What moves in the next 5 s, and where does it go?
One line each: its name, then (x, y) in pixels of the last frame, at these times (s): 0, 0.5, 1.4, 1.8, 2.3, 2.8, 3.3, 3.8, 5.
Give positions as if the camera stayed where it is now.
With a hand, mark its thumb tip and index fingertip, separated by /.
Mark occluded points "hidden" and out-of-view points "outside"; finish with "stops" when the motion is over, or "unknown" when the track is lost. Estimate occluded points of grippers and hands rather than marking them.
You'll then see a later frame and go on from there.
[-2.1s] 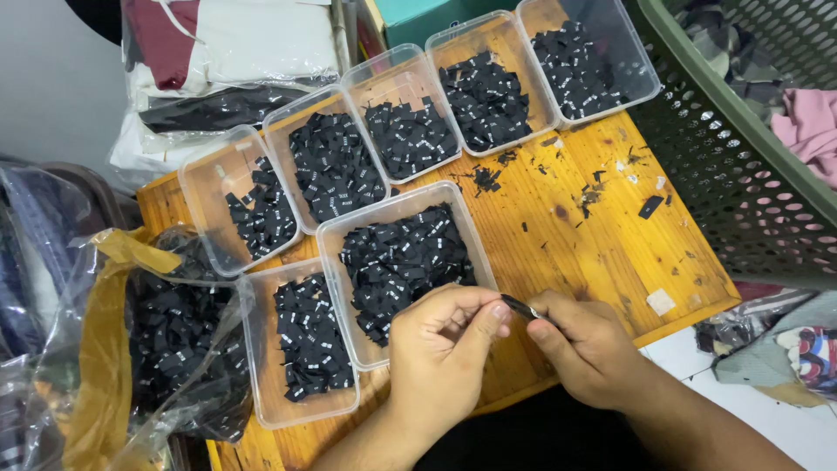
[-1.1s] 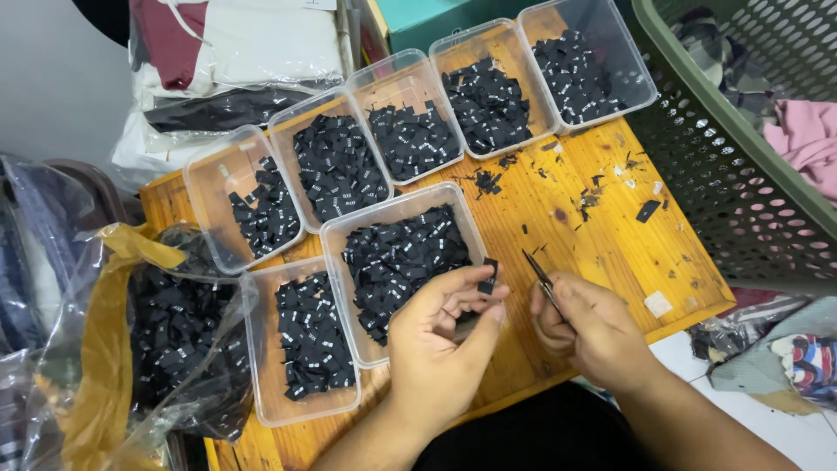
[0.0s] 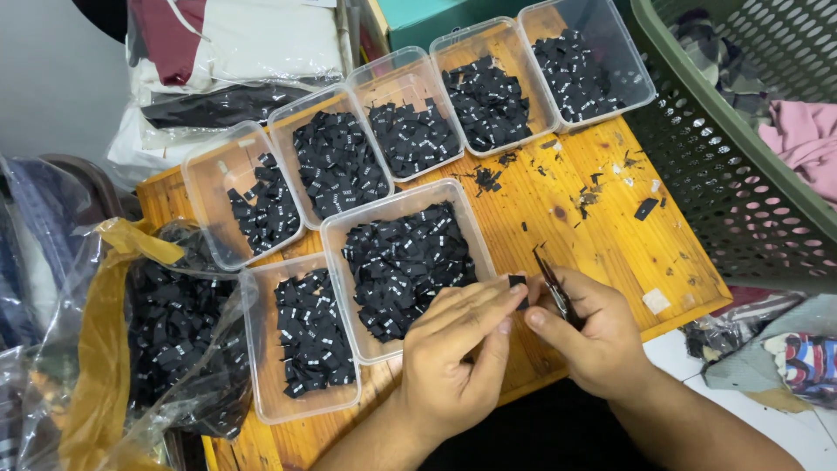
black thread snips: (556, 290) (552, 305) (508, 310) (505, 314) (501, 315) (501, 314) (502, 314) (508, 307) (467, 208)
small black size label: (517, 281) (499, 288) (474, 299) (482, 305) (479, 307) (479, 307) (481, 306) (480, 305) (422, 216)
left hand: (502, 316)/(522, 293) (507, 319)/(524, 313) (479, 307)/(481, 287) (481, 311)/(483, 302) (476, 312)/(479, 304) (479, 312)/(481, 307) (480, 311)/(485, 308) (483, 309)/(487, 301) (323, 298)/(325, 288)
right hand: (532, 312)/(526, 297) (522, 325)/(540, 328) (521, 330)/(497, 326) (509, 338)/(494, 326) (506, 340)/(495, 330) (506, 338)/(497, 331) (507, 334)/(495, 332) (518, 323)/(506, 330) (431, 221)/(441, 227)

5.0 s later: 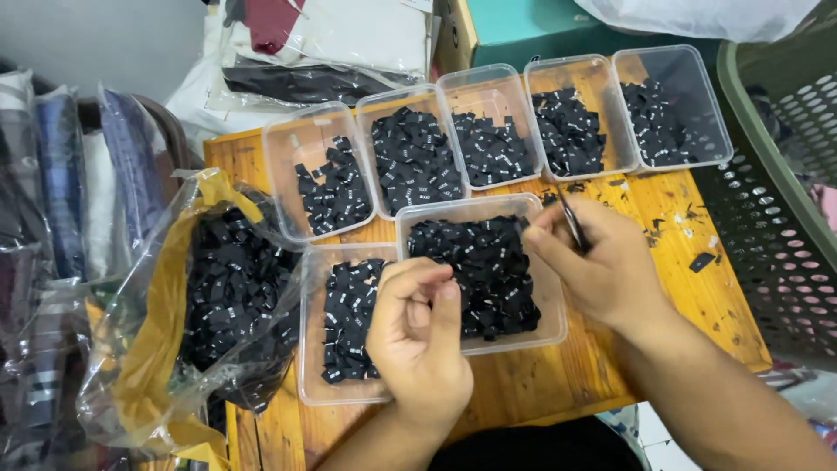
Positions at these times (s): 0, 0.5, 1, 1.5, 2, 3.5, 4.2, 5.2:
black thread snips: (573, 225) (474, 156) (587, 182) (560, 199) (557, 204) (539, 201) (523, 238) (510, 244)
small black size label: hidden hidden hidden hidden hidden (510, 216) (493, 216) (491, 222)
left hand: (446, 284)/(447, 276) (397, 286)/(377, 267) (432, 263)/(446, 255) (443, 300)/(447, 287) (466, 277)/(475, 257) (501, 222)/(508, 212) (484, 222)/(495, 228) (489, 228)/(494, 233)
right hand: (532, 232)/(539, 239) (463, 169)/(463, 142) (585, 194)/(585, 177) (569, 213)/(563, 193) (568, 215)/(552, 200) (558, 216)/(527, 207) (539, 239)/(516, 269) (528, 246)/(498, 276)

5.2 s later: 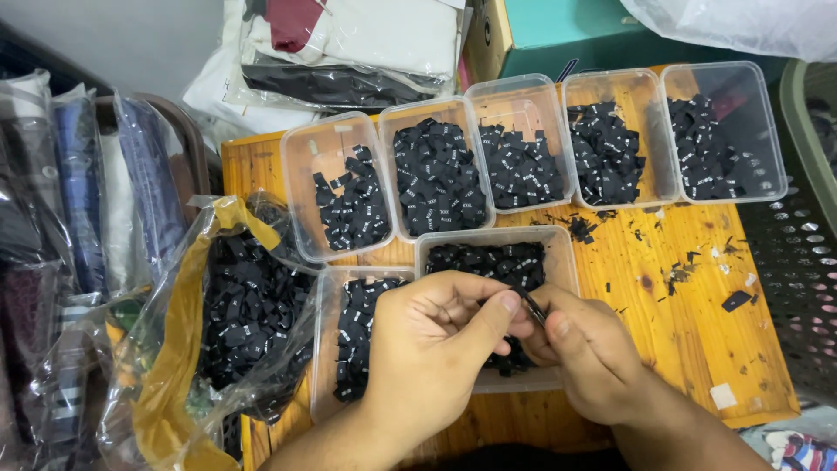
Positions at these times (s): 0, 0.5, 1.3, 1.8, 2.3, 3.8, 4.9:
left hand: (514, 300)/(519, 304) (507, 293)/(511, 304) (504, 292)/(509, 300) (499, 291)/(507, 300) (500, 288)/(504, 296) (501, 291)/(505, 296) (509, 296)/(511, 301)

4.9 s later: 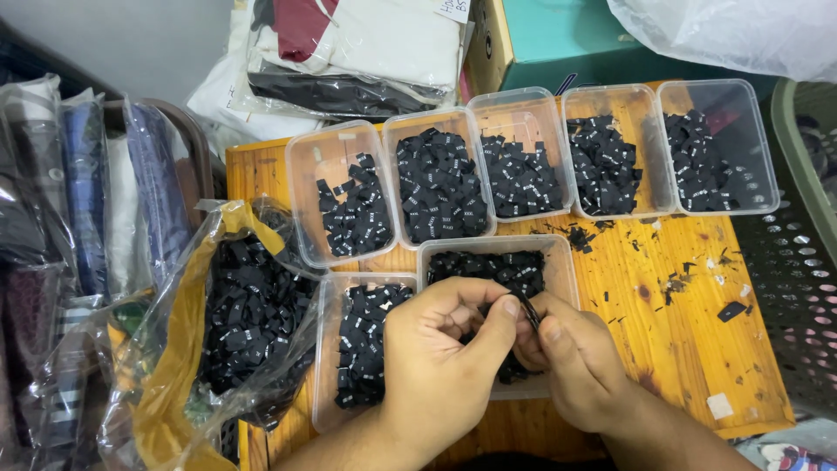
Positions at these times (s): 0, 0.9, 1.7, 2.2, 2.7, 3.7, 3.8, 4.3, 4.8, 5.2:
right hand: (550, 326)/(520, 345) (548, 325)/(530, 353) (549, 327)/(526, 349) (552, 326)/(524, 337) (544, 325)/(522, 328) (542, 332)/(517, 328) (540, 331)/(522, 332) (545, 336)/(520, 332) (543, 335)/(519, 332) (550, 334)/(526, 339)

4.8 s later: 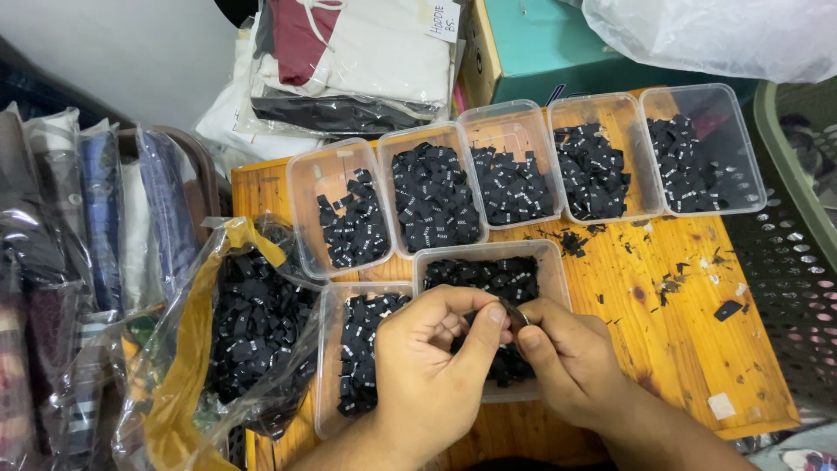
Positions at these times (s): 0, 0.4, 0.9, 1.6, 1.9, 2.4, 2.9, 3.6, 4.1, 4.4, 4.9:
black thread snips: (517, 317) (518, 314) (516, 319) (567, 299) (574, 277) (583, 287) (588, 292) (572, 306) (575, 305) (532, 316) (536, 320)
small black size label: (504, 305) (504, 306) (505, 308) (520, 319) (527, 319) (532, 312) (530, 323) (526, 327) (529, 320) (517, 318) (518, 323)
left hand: (496, 308)/(500, 313) (497, 306)/(501, 311) (497, 310)/(501, 315) (518, 332)/(526, 288) (512, 331)/(526, 297) (536, 326)/(528, 314) (533, 335)/(529, 324) (535, 339)/(524, 330) (527, 331)/(529, 325) (521, 328)/(522, 318) (504, 321)/(511, 316)
right hand: (527, 334)/(507, 333) (533, 333)/(514, 340) (528, 332)/(510, 336) (534, 316)/(532, 319) (549, 306)/(544, 314) (548, 307)/(546, 313) (559, 313)/(539, 304) (540, 329)/(535, 322) (547, 321)/(538, 320) (556, 333)/(521, 337) (540, 337)/(525, 334)

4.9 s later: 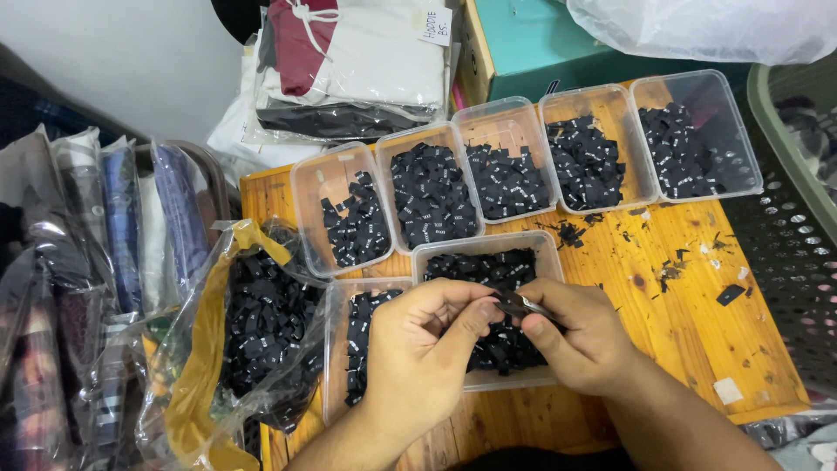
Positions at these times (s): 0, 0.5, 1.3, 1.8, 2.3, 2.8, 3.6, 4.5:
black thread snips: (526, 305) (523, 305) (518, 304) (519, 299) (516, 305) (515, 303) (556, 304) (566, 269)
small black size label: (504, 306) (505, 306) (503, 305) (504, 303) (502, 307) (504, 307) (515, 320) hidden
left hand: (490, 304)/(497, 299) (495, 305)/(498, 300) (493, 304)/(495, 305) (495, 305)/(501, 307) (493, 307)/(498, 314) (495, 307)/(500, 315) (515, 326)/(513, 278) (498, 316)/(501, 294)
right hand: (528, 321)/(517, 320) (531, 321)/(517, 325) (525, 323)/(516, 325) (534, 313)/(525, 329) (527, 320)/(515, 325) (526, 313)/(518, 324) (530, 316)/(527, 316) (538, 284)/(540, 294)

